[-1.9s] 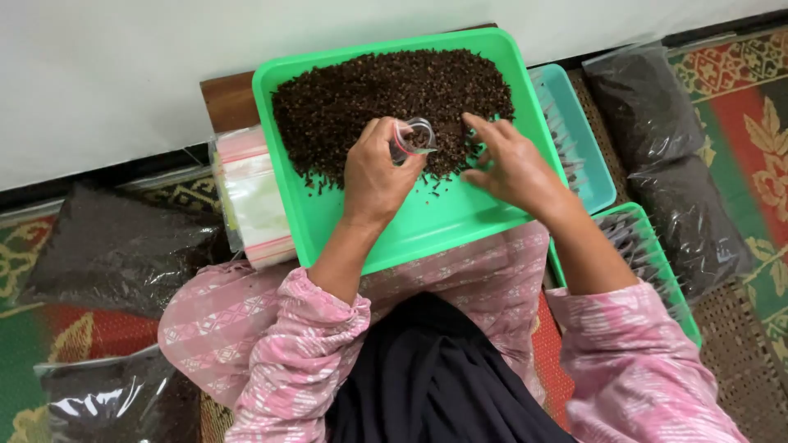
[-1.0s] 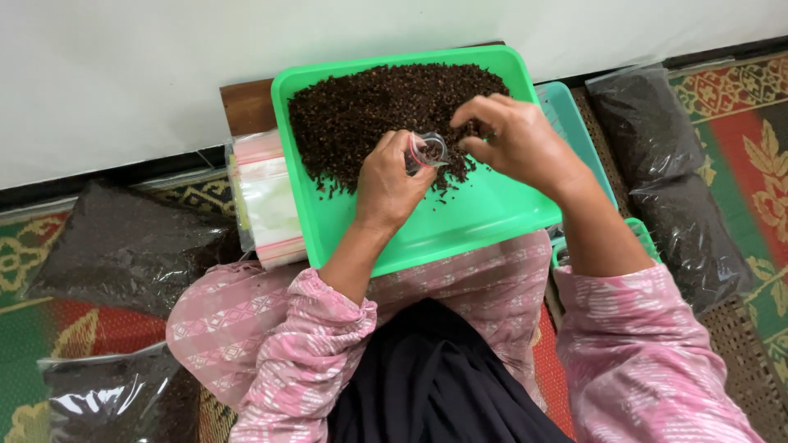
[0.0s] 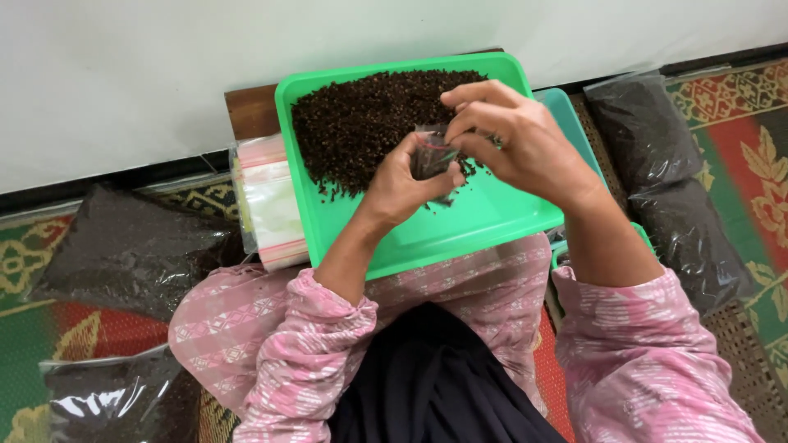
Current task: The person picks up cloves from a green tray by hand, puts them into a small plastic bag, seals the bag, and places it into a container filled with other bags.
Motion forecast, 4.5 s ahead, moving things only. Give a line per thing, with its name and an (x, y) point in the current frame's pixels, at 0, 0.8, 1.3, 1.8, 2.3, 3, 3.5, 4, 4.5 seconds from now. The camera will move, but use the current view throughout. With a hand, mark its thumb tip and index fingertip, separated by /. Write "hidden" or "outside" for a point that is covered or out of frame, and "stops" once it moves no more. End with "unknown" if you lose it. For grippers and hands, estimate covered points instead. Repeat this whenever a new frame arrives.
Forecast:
small clear zip bag of cloves: (433, 154) (457, 159) (453, 156) (458, 156) (462, 154) (443, 157) (444, 163) (512, 152) (642, 197)
left hand: (456, 178)/(448, 149) (461, 201)/(466, 168) (455, 199)/(466, 162) (457, 198)/(465, 160) (457, 191)/(464, 153) (457, 170)/(456, 149) (447, 159)/(446, 154) (449, 196)/(456, 179) (445, 221)/(455, 202)
right hand: (460, 147)/(457, 140) (496, 172)/(498, 169) (496, 171)/(478, 148) (496, 166)/(497, 155) (496, 163)/(498, 153) (480, 151)/(477, 126) (468, 158)/(466, 152) (534, 156)/(544, 150) (661, 202)/(660, 200)

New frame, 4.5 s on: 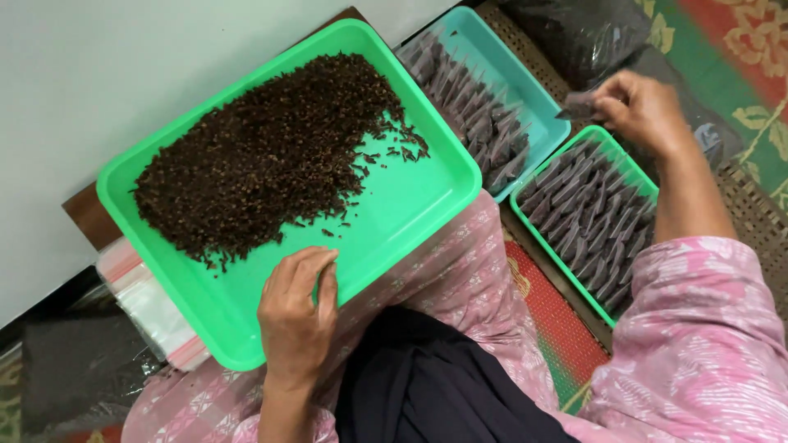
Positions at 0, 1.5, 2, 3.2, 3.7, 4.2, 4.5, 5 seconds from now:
small clear zip bag of cloves: (580, 106) (519, 158) hidden hidden hidden hidden hidden hidden
small clear zip bag with red strip: hidden hidden hidden hidden hidden hidden (117, 301) (37, 329)
left hand: (334, 273)/(333, 253) (334, 274)/(334, 254) (259, 287)/(295, 275) (244, 346)/(275, 345) (87, 435)/(68, 429) (98, 328)/(60, 340) (132, 297)/(98, 315) outside/(23, 323)
right hand: (602, 105)/(601, 101) (528, 160)/(527, 126) (542, 113)/(532, 89) (258, 253)/(220, 258) (279, 282)/(253, 287) (264, 287)/(243, 288) stops

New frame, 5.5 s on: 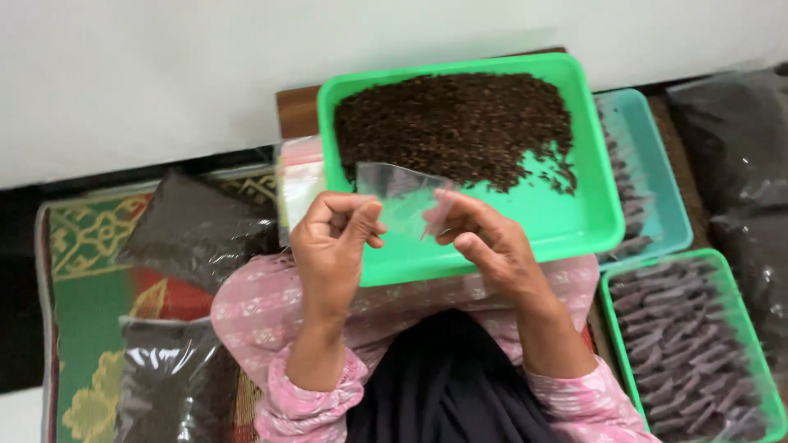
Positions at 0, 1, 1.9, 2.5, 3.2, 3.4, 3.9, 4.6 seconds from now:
small clear zip bag with red strip: (401, 199) (453, 222) (458, 234) (445, 230) (439, 242) (450, 236) (447, 237) (452, 221)
left hand: (377, 204)/(373, 203) (457, 220)/(442, 232) (453, 214)/(456, 214) (461, 228)/(433, 234) (456, 244)/(439, 242) (455, 244)/(451, 218) (444, 230)/(450, 237) (451, 218)/(450, 226)
right hand: (457, 239)/(440, 200) (490, 225)/(474, 199) (489, 233)/(480, 212) (479, 234)/(478, 209) (469, 247)/(455, 241) (477, 233)/(473, 232) (487, 230)/(457, 226) (476, 228)/(473, 224)

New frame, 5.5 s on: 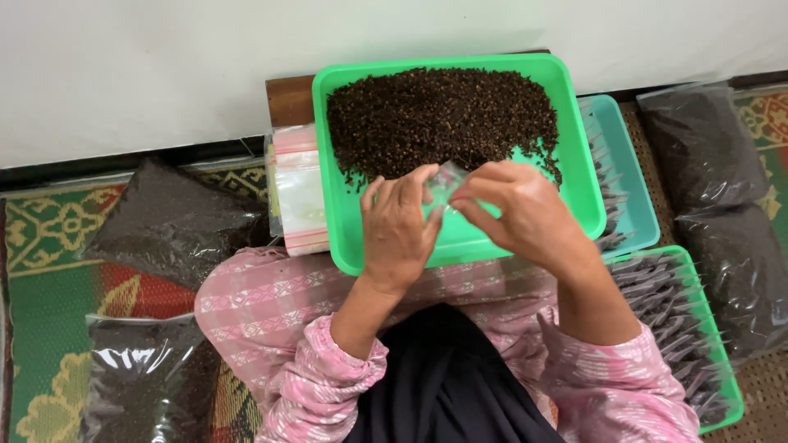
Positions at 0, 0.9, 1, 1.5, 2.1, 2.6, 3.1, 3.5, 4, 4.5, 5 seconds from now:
small clear zip bag with red strip: (446, 190) (451, 178) (449, 179) (440, 193) (437, 194) (437, 192) (443, 198) (433, 195) (436, 167) (441, 169) (453, 176)
left hand: (441, 211)/(436, 167) (431, 183)/(407, 165) (469, 222)/(408, 137) (449, 218)/(435, 155) (449, 216)/(440, 168) (443, 208)/(433, 172) (442, 210)/(434, 180) (443, 211)/(433, 190) (416, 184)/(419, 180) (424, 188)/(420, 190) (483, 228)/(428, 145)
right hand: (458, 205)/(461, 206) (481, 198)/(489, 201) (473, 199)/(481, 195) (442, 207)/(458, 209) (440, 212)/(448, 205) (437, 208)/(446, 199) (532, 188)/(533, 136) (443, 192)/(436, 174) (471, 163)/(486, 144) (491, 170)/(452, 178) (453, 212)/(460, 204)

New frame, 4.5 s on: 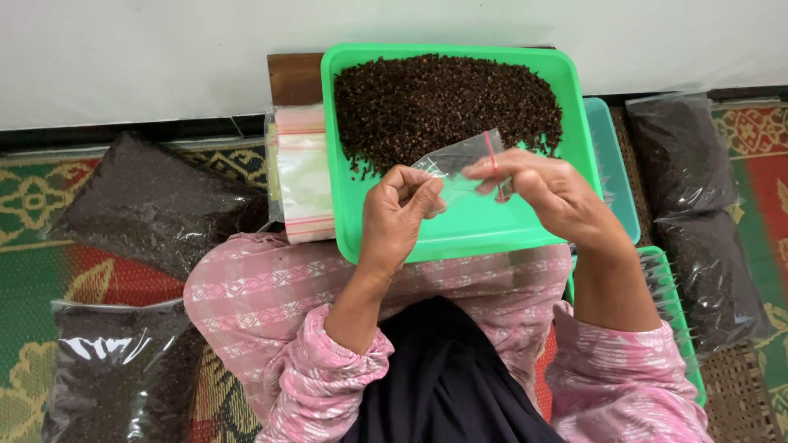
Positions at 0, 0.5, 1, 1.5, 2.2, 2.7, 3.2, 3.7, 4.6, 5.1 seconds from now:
small clear zip bag with red strip: (462, 166) (472, 174) (466, 201) (465, 204) (444, 147) (451, 184) (459, 156) (455, 160) (454, 154) (466, 153)
left hand: (439, 184)/(434, 186) (495, 229)/(452, 141) (478, 238)/(471, 154) (489, 230)/(468, 185) (467, 162)/(443, 138) (466, 198)/(446, 180) (478, 173)/(451, 153) (463, 170)/(443, 159) (463, 164)/(442, 157) (466, 177)/(455, 162)
right hand: (520, 169)/(474, 175) (469, 210)/(476, 202) (454, 238)/(480, 233) (461, 230)/(485, 221) (567, 189)/(565, 141) (521, 167)/(542, 112) (478, 156)/(486, 106) (500, 153)/(497, 123) (495, 150)/(480, 144) (487, 162)/(491, 162)

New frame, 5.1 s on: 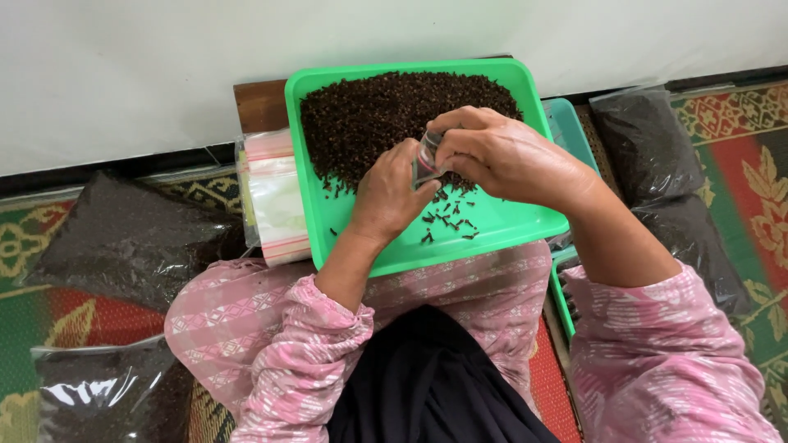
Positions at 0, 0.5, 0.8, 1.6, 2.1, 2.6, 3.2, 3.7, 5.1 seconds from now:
small clear zip bag with red strip: (428, 158) (416, 141) (406, 135) (328, 122) (325, 128) (387, 121) (414, 139) (425, 144) (433, 141)
left hand: (434, 181)/(421, 167) (431, 156)/(411, 150) (422, 146)/(403, 144) (357, 132)/(332, 127) (356, 139)/(331, 136) (411, 125)/(390, 126) (447, 156)/(414, 146) (441, 158)/(415, 158) (442, 169)/(425, 149)
right hand: (447, 163)/(451, 163) (503, 194)/(488, 180) (484, 199)/(463, 196) (403, 232)/(380, 234) (374, 201)/(362, 203) (413, 175)/(414, 177) (445, 164)/(440, 136) (469, 132)/(455, 118) (466, 136)/(463, 129)

